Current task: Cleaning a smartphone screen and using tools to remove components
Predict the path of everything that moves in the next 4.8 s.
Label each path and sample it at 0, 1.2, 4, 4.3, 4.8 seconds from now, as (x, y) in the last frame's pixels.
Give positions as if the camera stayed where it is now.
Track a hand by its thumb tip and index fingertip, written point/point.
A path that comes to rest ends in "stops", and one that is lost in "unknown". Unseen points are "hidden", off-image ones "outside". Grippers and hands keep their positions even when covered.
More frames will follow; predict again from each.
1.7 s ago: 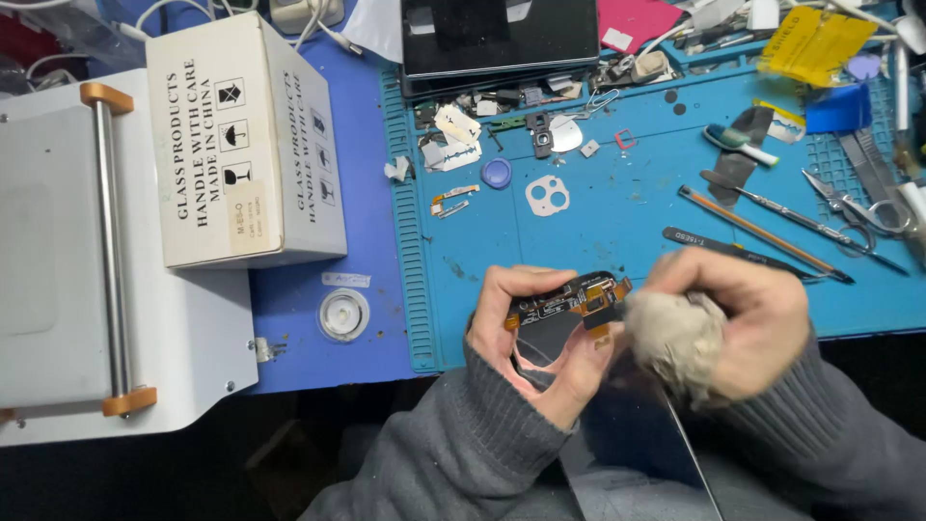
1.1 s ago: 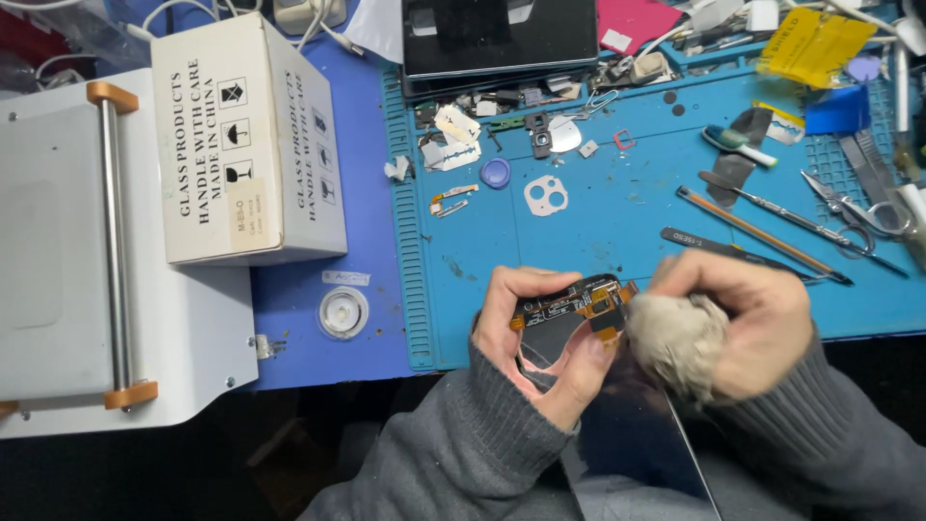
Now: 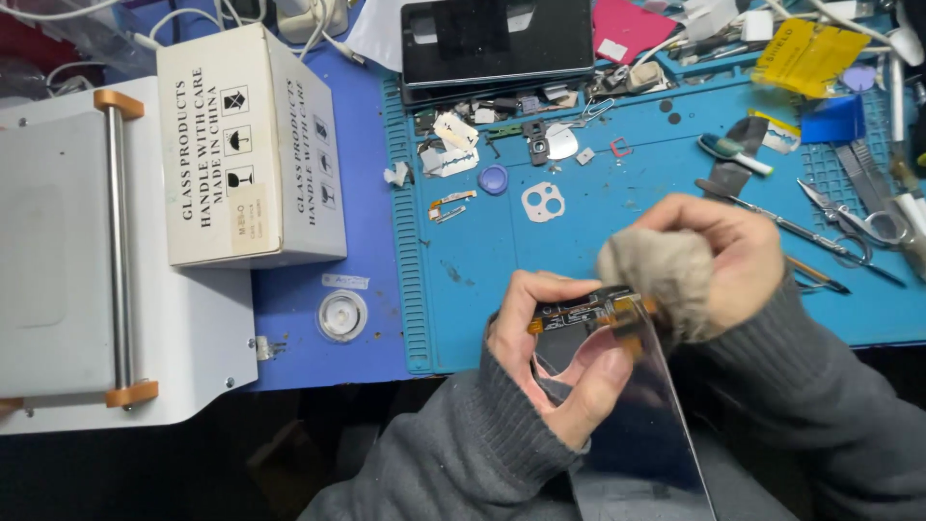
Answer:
smartphone screen with orange flex cables: (625, 423) (605, 415) (598, 407) stops
beige cleaning cloth: (660, 274) (706, 284) (709, 179) stops
black tweezers: (732, 258) (732, 258) (776, 273) (765, 267) (737, 295)
left hand: (621, 348)/(591, 293) (619, 325)/(607, 301) (607, 316)/(646, 312) (586, 313)/(637, 301) (593, 321)/(624, 309)
right hand: (622, 251)/(630, 252) (647, 298)/(654, 289) (767, 256)/(719, 279) (736, 259)/(748, 248) (704, 302)/(714, 282)

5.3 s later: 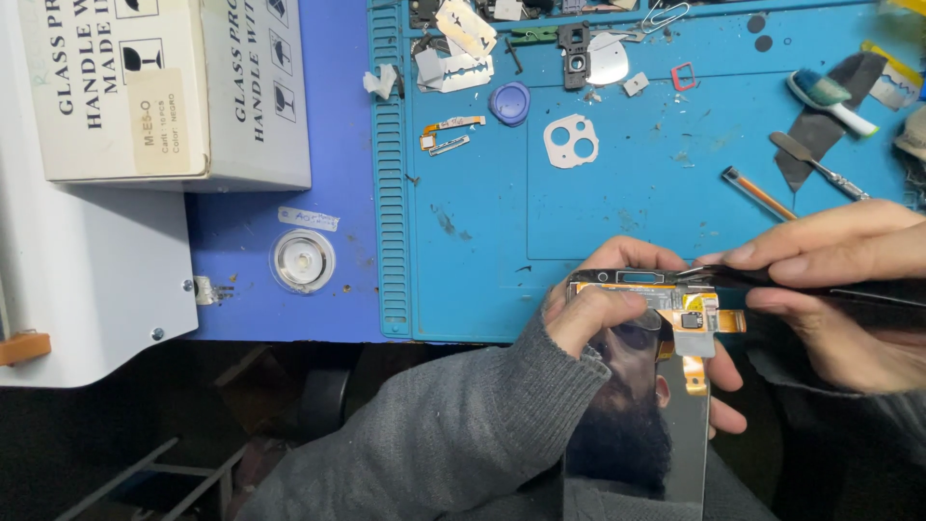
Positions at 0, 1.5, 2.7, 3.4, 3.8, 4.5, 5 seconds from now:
black tweezers: (803, 284) (788, 282) (799, 253) (792, 276) (791, 277) (817, 259) (832, 260)
left hand: (638, 299)/(675, 289) (647, 307)/(664, 287) (621, 283)/(679, 263) (656, 302)/(644, 289) (657, 306)/(630, 310) (619, 287)/(662, 281) (661, 298)/(647, 268)
right hand: (769, 284)/(778, 288) (729, 259)/(726, 257) (795, 248)/(811, 227) (758, 245)/(762, 277) (730, 259)/(715, 269) (825, 238)/(824, 231) (833, 232)/(788, 251)

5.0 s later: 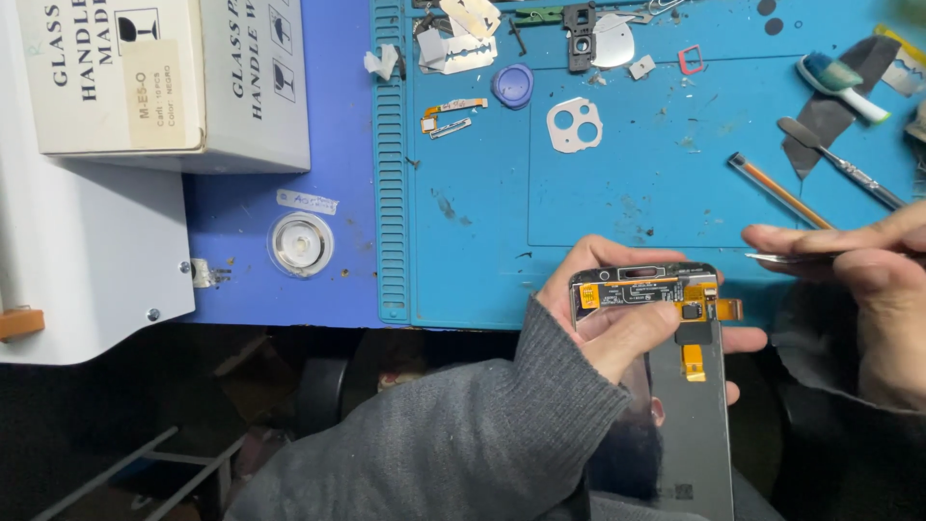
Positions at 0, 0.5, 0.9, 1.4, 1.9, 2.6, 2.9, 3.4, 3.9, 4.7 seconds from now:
black tweezers: (854, 259) (836, 269) (815, 277) (788, 277) (820, 280) (821, 274) (808, 273) stops
left hand: (677, 294)/(662, 264) (688, 292)/(664, 266) (687, 296)/(653, 273) (691, 312)/(665, 269) (693, 307)/(661, 273) (689, 307)/(661, 273) (688, 302)/(663, 268) (687, 298)/(662, 266) (681, 302)/(658, 268) (683, 308)/(658, 263)
right hand: (856, 230)/(806, 250) (837, 247)/(847, 245) (760, 256)/(735, 263) (736, 244)/(744, 282) (778, 252)/(750, 270) (768, 252)/(740, 268) (746, 255)/(712, 263) (745, 245)/(713, 257) (758, 254)/(715, 265) (773, 247)/(732, 262)

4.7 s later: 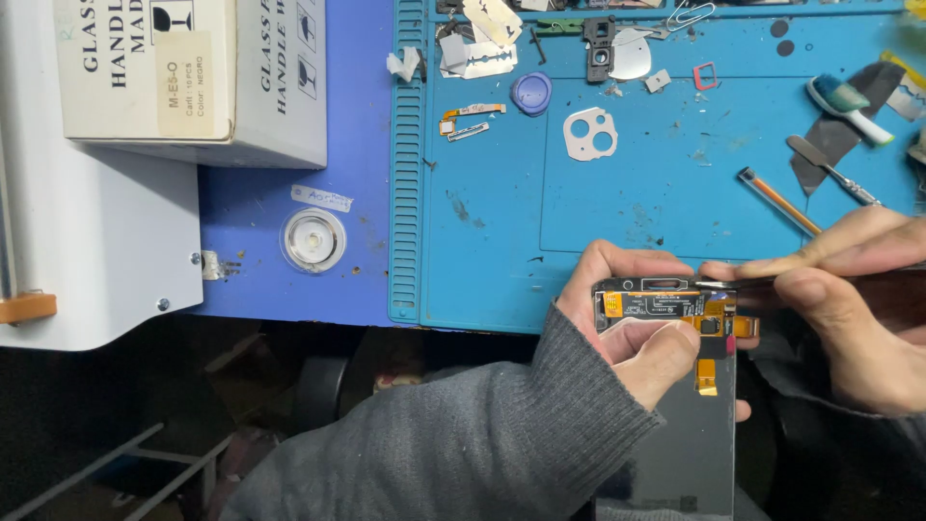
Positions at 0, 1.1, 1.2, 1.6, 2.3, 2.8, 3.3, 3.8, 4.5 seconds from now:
black tweezers: (822, 284) (826, 286) (827, 287) (819, 287) (834, 284) (844, 287) (831, 284) (840, 278) (859, 256)
left hand: (701, 320)/(677, 274) (708, 315)/(672, 275) (709, 314)/(674, 274) stops
right hand: (790, 263)/(746, 276) (796, 266)/(761, 272) (788, 258)/(756, 274) (779, 261)/(757, 276) (822, 269)/(848, 255) (839, 268)/(844, 265) (807, 256)/(821, 266) (831, 254)/(859, 250) (861, 242)/(877, 223)

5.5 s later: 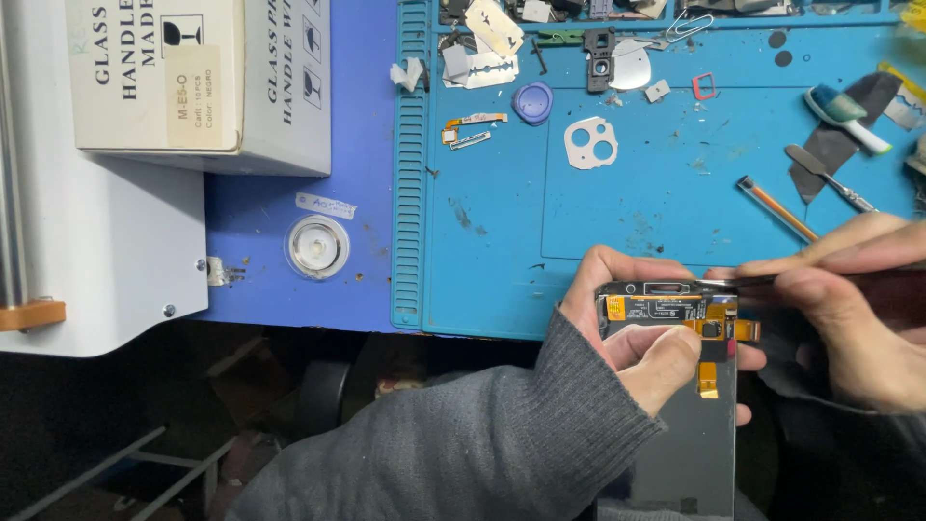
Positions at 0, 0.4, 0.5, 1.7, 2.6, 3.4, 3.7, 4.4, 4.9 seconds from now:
smartphone screen with orange flex cables: (667, 408) (661, 407) (660, 408) (684, 418) (708, 408) (705, 405) (700, 407) (689, 411) (687, 407)
black tweezers: (828, 281) (810, 291) (815, 290) (867, 299) (889, 309) (891, 303) (881, 299) (870, 287) (868, 289)
left hand: (700, 318)/(670, 286) (695, 316)/(662, 283) (693, 321)/(664, 284) (728, 347)/(685, 294) (758, 341)/(714, 287) (751, 339)/(713, 285) (749, 334)/(707, 280) (744, 323)/(696, 278) (738, 331)/(692, 276)
right hand: (802, 256)/(818, 266) (775, 259)/(750, 276) (784, 264)/(822, 270) (789, 286)/(825, 302) (822, 281)/(846, 316) (841, 269)/(812, 289) (815, 268)/(801, 296) (803, 258)/(826, 291) (805, 266)/(832, 287)

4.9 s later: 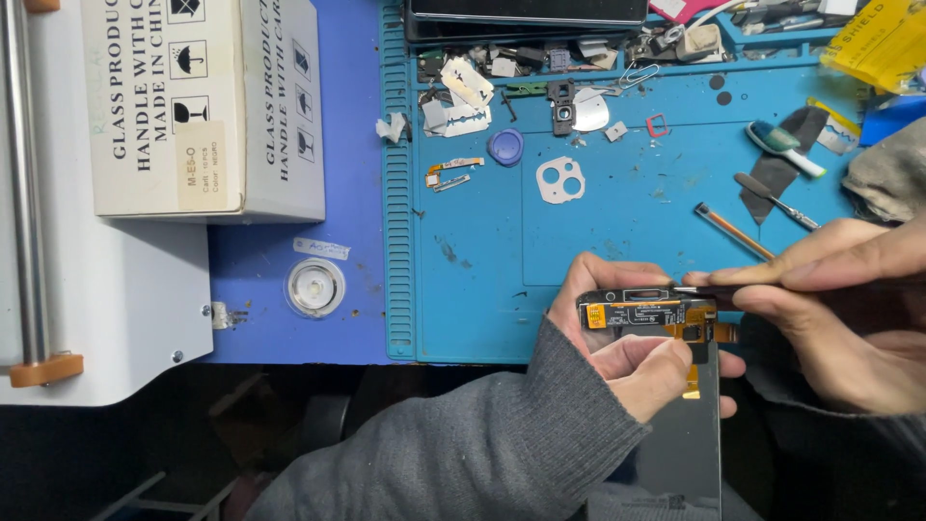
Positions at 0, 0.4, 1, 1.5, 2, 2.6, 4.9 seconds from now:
black tweezers: (803, 291) (807, 284) (809, 278) (826, 248) (801, 290) (722, 340) (807, 251)
left hand: (692, 338)/(649, 289) (688, 339)/(651, 289) (688, 337)/(655, 294) (693, 339)/(657, 294) (697, 331)/(651, 275) (731, 374)/(659, 224) (668, 328)/(636, 228)
right hand: (748, 273)/(772, 291) (782, 265)/(812, 261) (771, 257)/(804, 254) (821, 228)/(833, 226) (698, 298)/(677, 249) (690, 346)/(681, 273) (730, 238)/(704, 227)

